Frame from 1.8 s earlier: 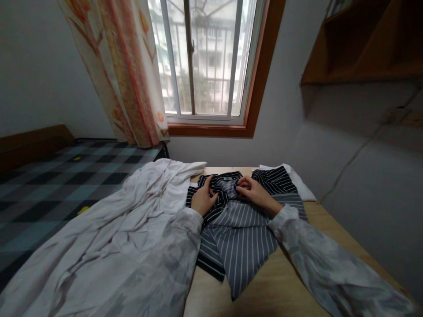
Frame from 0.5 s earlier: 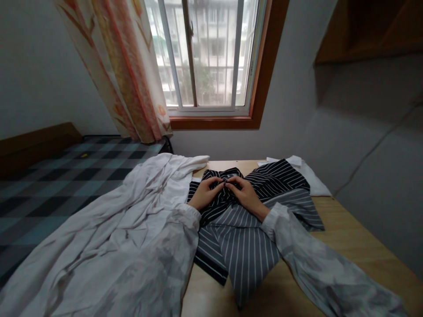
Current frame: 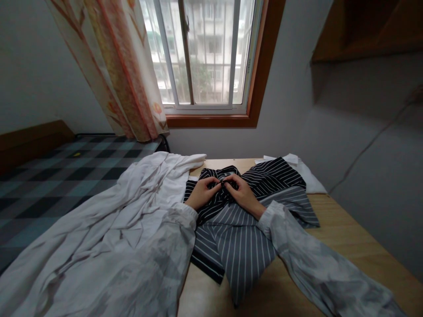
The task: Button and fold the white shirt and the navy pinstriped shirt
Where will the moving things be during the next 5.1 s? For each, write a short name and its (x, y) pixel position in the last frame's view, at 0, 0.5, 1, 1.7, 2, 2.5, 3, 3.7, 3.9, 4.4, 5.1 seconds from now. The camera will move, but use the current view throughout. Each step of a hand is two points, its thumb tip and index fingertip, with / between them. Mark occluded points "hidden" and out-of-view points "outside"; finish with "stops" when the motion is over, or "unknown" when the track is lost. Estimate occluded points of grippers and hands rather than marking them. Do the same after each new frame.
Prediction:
left hand: (223, 184)/(221, 186) (223, 182)/(222, 186) (222, 185)/(222, 185) (226, 186)/(225, 185) (223, 183)/(221, 181) (210, 170)/(204, 164) (221, 200)/(214, 193) (221, 174)/(221, 180) (217, 170)/(218, 175) (224, 183)/(218, 180) (224, 193)/(214, 191)
right hand: (225, 183)/(223, 182) (224, 184)/(223, 182) (224, 185)/(224, 183) (227, 183)/(227, 183) (230, 180)/(230, 175) (233, 183)/(232, 183) (229, 193)/(229, 191) (227, 180)/(227, 176) (228, 183)/(227, 176) (226, 184)/(228, 175) (226, 190)/(227, 184)

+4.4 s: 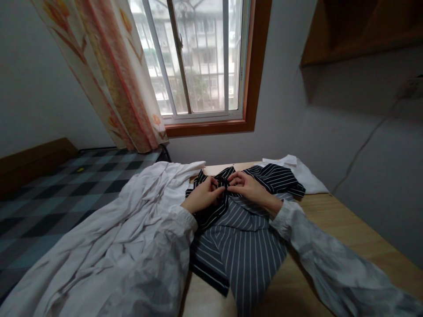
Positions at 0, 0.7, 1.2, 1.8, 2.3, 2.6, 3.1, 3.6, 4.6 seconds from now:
left hand: (224, 189)/(219, 187) (225, 199)/(216, 198) (225, 190)/(219, 198) (225, 186)/(221, 192) (231, 191)/(222, 195) stops
right hand: (227, 190)/(228, 181) (228, 196)/(228, 190) (230, 193)/(229, 189) (230, 185)/(233, 178) (228, 187)/(232, 181) (229, 186)/(232, 181) (229, 189)/(231, 180) (229, 187)/(233, 179) (228, 189)/(231, 185)

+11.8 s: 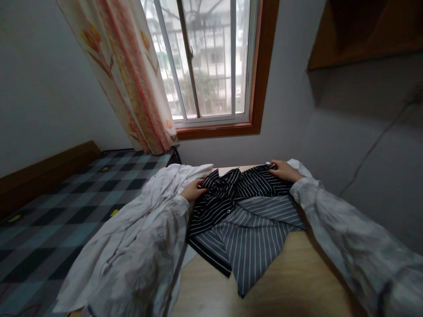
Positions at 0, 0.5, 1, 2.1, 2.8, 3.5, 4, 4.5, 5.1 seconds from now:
navy pinstriped shirt: (242, 216) (243, 209) (242, 205) (244, 203) (244, 204) stops
left hand: (213, 192)/(210, 185) (188, 178)/(180, 179) unknown
right hand: (268, 170)/(268, 169) (300, 151)/(306, 156) (308, 154)/(315, 157) (275, 189)/(275, 187) (251, 206)/(257, 209) (239, 199)/(237, 199) (239, 200)/(235, 199) (239, 201)/(235, 200) (236, 205)/(235, 202)

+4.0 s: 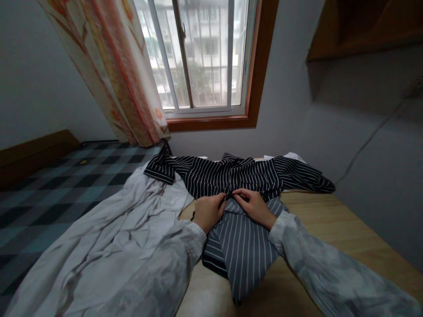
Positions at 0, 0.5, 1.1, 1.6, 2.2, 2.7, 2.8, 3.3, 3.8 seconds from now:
navy pinstriped shirt: (237, 203) (237, 203) (238, 203) (238, 205) (239, 210) stops
left hand: (225, 202)/(226, 197) (226, 203)/(229, 196) (226, 202)/(228, 198) (229, 199)/(234, 197) (232, 194)/(231, 197) stops

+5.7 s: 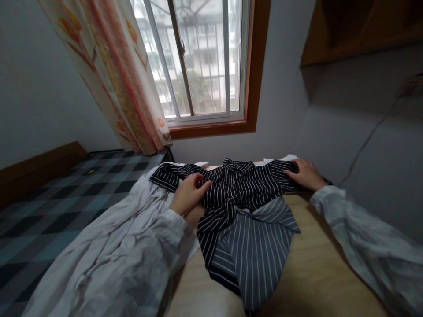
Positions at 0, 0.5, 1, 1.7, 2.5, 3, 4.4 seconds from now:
navy pinstriped shirt: (243, 216) (242, 213) (243, 203) (243, 199) (239, 205) stops
left hand: (211, 181)/(206, 179) (173, 174)/(172, 174) (175, 169)/(173, 163) (221, 199)/(222, 201) (223, 207)/(221, 205) (224, 210)/(224, 205) (224, 213)/(227, 206)
right hand: (284, 169)/(288, 165) (301, 161)/(301, 162) (302, 156)/(307, 152) (270, 182)/(269, 182) (236, 202)/(245, 210) (238, 208)/(239, 198) (234, 210)/(235, 208)

